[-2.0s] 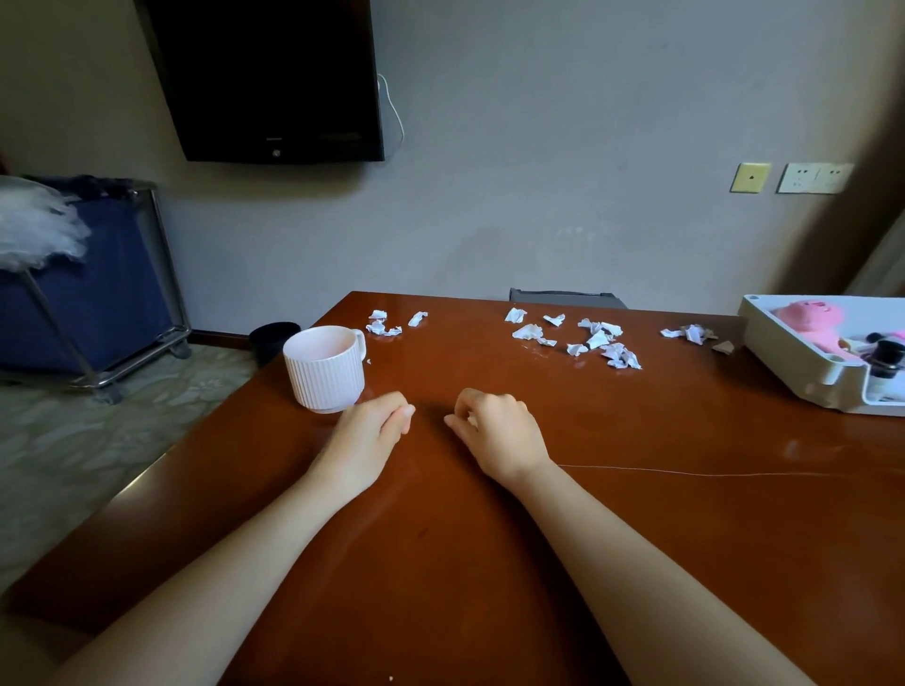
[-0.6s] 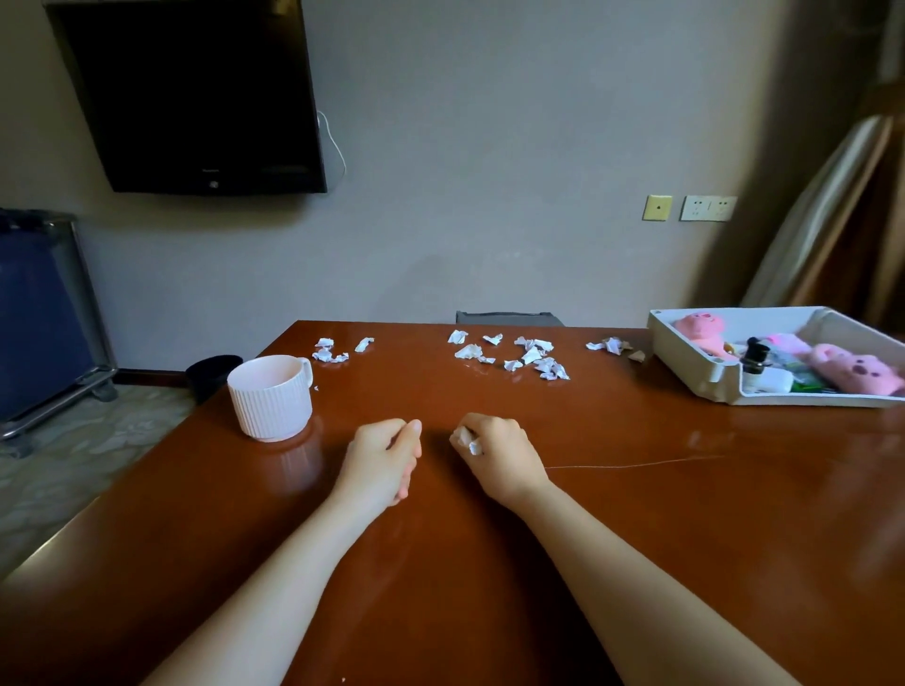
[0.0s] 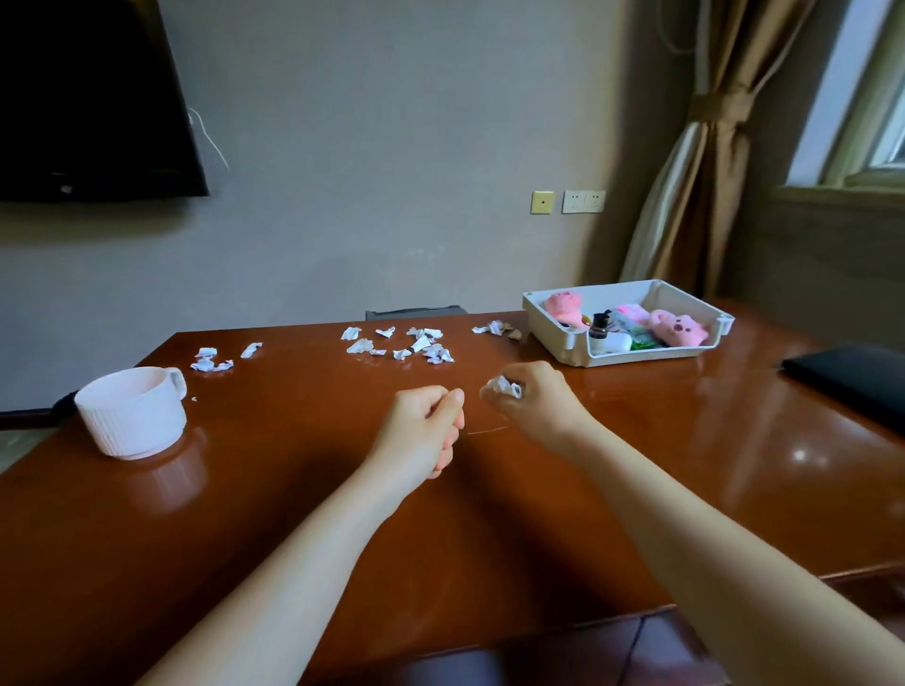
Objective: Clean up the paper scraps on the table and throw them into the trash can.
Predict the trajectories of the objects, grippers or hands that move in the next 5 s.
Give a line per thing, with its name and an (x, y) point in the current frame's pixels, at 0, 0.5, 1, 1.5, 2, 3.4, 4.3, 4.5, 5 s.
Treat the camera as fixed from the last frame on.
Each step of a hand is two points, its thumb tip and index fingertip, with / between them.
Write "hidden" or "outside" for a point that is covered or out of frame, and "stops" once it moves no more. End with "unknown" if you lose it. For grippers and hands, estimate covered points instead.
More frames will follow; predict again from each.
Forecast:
crumpled wad of paper scraps: (503, 388) (824, 484) outside outside hidden hidden hidden hidden hidden
bunch of white and brownish paper scraps: (498, 330) (498, 330) (498, 330) (498, 330) (498, 330) (498, 330) (498, 330) (482, 330) (469, 333)
left hand: (459, 390)/(462, 427) (759, 488)/(755, 537) outside outside outside (470, 449)/(473, 418) (441, 361)/(442, 360) (440, 344)/(439, 337) (437, 337)/(437, 330)
right hand: (481, 384)/(483, 397) (787, 486)/(787, 495) outside outside outside (607, 472)/(592, 463) (482, 359)/(489, 335) (474, 342)/(485, 318) (451, 332)/(458, 321)

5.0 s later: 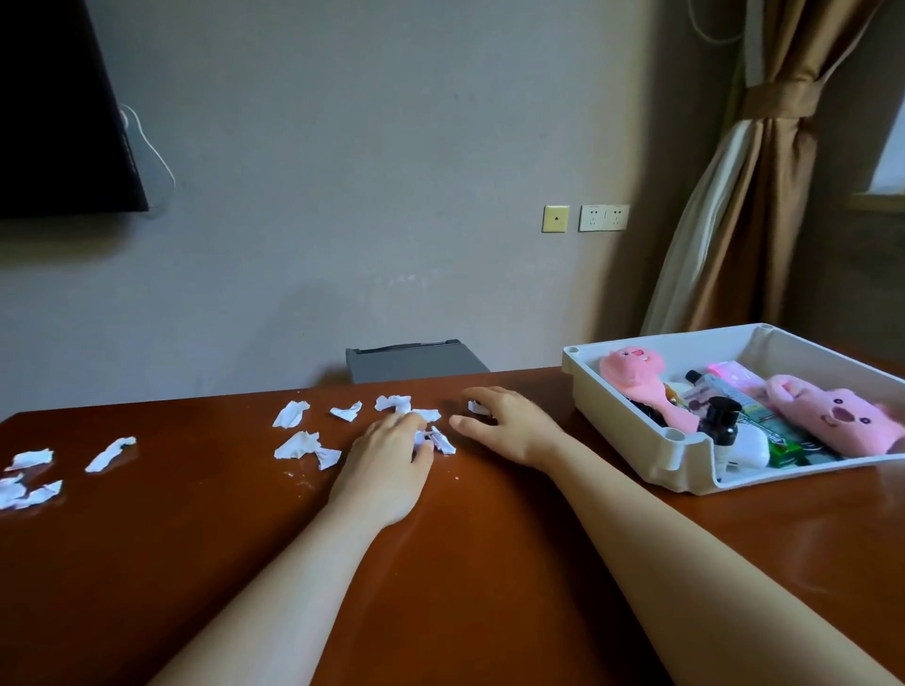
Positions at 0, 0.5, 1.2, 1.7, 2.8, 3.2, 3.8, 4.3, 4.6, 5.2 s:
bunch of white and brownish paper scraps: (478, 407) (448, 432) (467, 433) hidden outside hidden hidden hidden hidden hidden
large bunch of white paper scraps: (428, 438) (418, 435) (414, 438) (414, 426) hidden hidden outside outside hidden hidden
left hand: (426, 428)/(428, 411) (424, 428)/(429, 402) (399, 424)/(408, 426) (408, 409)/(408, 425) unknown
right hand: (450, 416)/(460, 392) (452, 412)/(430, 415) (454, 431)/(452, 432) (461, 423)/(459, 427) unknown

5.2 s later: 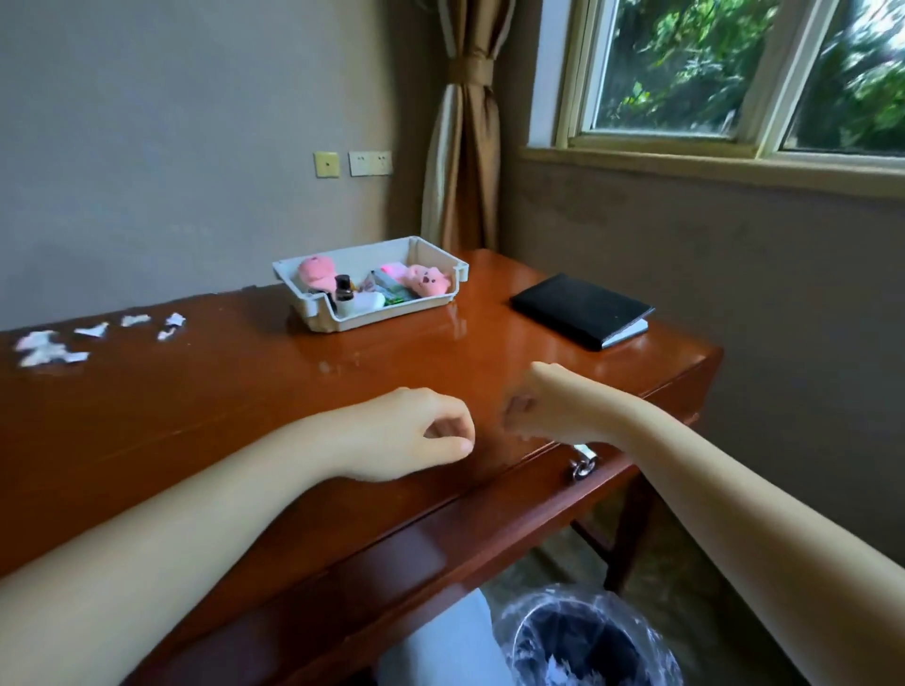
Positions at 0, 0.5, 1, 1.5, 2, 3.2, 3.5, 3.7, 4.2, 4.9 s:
bunch of torn white paper scraps: (51, 347) (51, 347) (51, 347) (51, 347) (64, 343) (27, 329) (8, 335) (16, 342) (87, 302) (441, 429)
few small white paper scraps: (163, 324) (163, 324) (163, 324) (163, 324) (102, 337) (130, 339) hidden hidden hidden (541, 444)
left hand: (476, 442)/(478, 449) (195, 434)/(217, 398) (67, 398)/(17, 363) (101, 348)/(29, 313) (76, 334)/(67, 311) (8, 321)/(40, 329) (31, 316)/(25, 346) (40, 321)/(32, 353) (123, 283)/(117, 316) (478, 410)/(462, 450)
right hand: (503, 418)/(499, 431) (276, 414)/(265, 402) (172, 379)/(162, 367) (128, 332)/(145, 301) (85, 335)/(86, 335) (97, 336)/(107, 337) (94, 333)/(121, 337) (91, 333)/(129, 345) (176, 260)/(215, 285) (499, 392)/(539, 433)

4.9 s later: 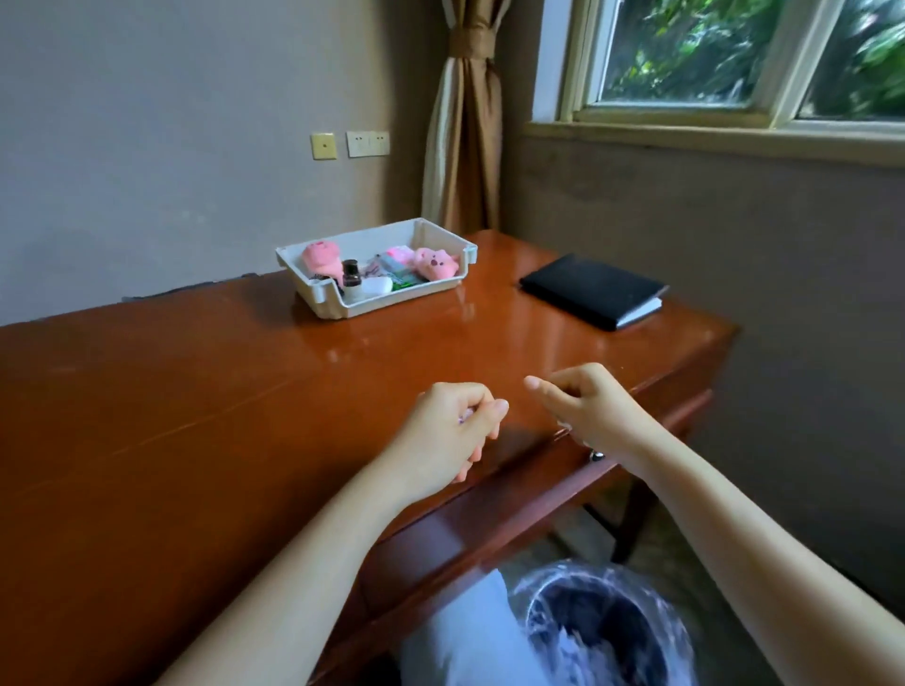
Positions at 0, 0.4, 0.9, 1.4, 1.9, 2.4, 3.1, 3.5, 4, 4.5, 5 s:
bunch of torn white paper scraps: (465, 416) (600, 520) hidden hidden hidden hidden hidden hidden hidden hidden hidden
left hand: (501, 395)/(487, 436) (622, 512)/(606, 541) (616, 567)/(609, 569) (614, 567)/(609, 564) (618, 494)/(622, 497) (341, 435)/(358, 419) outside outside outside outside outside
right hand: (520, 376)/(563, 416) (609, 491)/(638, 531) (631, 560)/(652, 588) (652, 566)/(641, 576) (618, 460)/(606, 465) (385, 399)/(378, 395) (88, 433)/(93, 408) outside outside outside outside

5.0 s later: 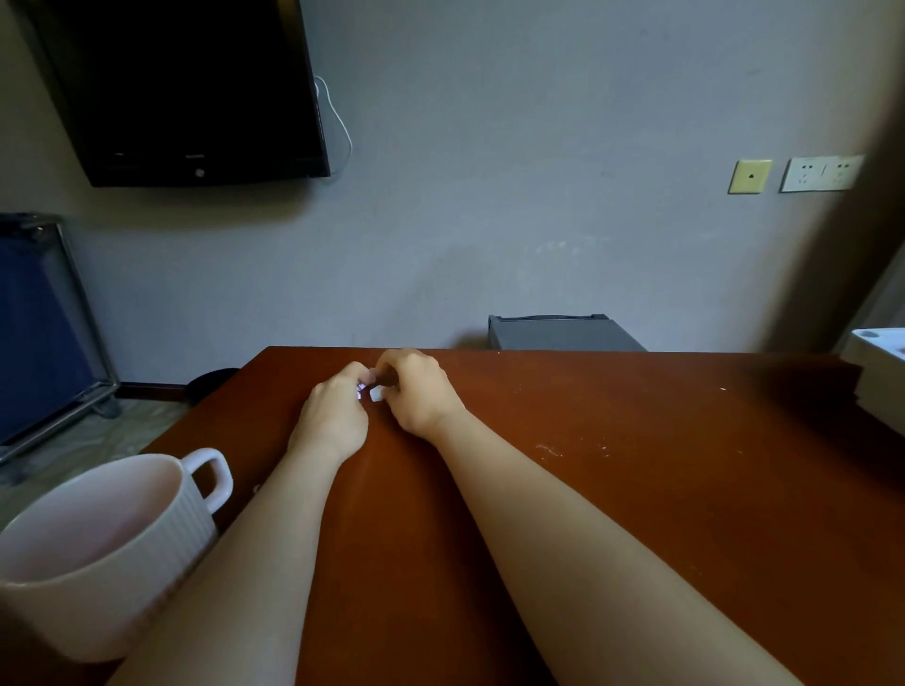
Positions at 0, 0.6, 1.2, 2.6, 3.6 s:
small bunch of white paper scraps: (361, 390) (359, 412) hidden hidden hidden
white paper strip: (378, 392) (413, 401) (422, 411) hidden hidden
left hand: (342, 393)/(369, 376) (374, 407)/(346, 377) (387, 389)/(365, 376) unknown
right hand: (384, 388)/(380, 381) (427, 399)/(414, 404) (427, 406)/(422, 411) unknown

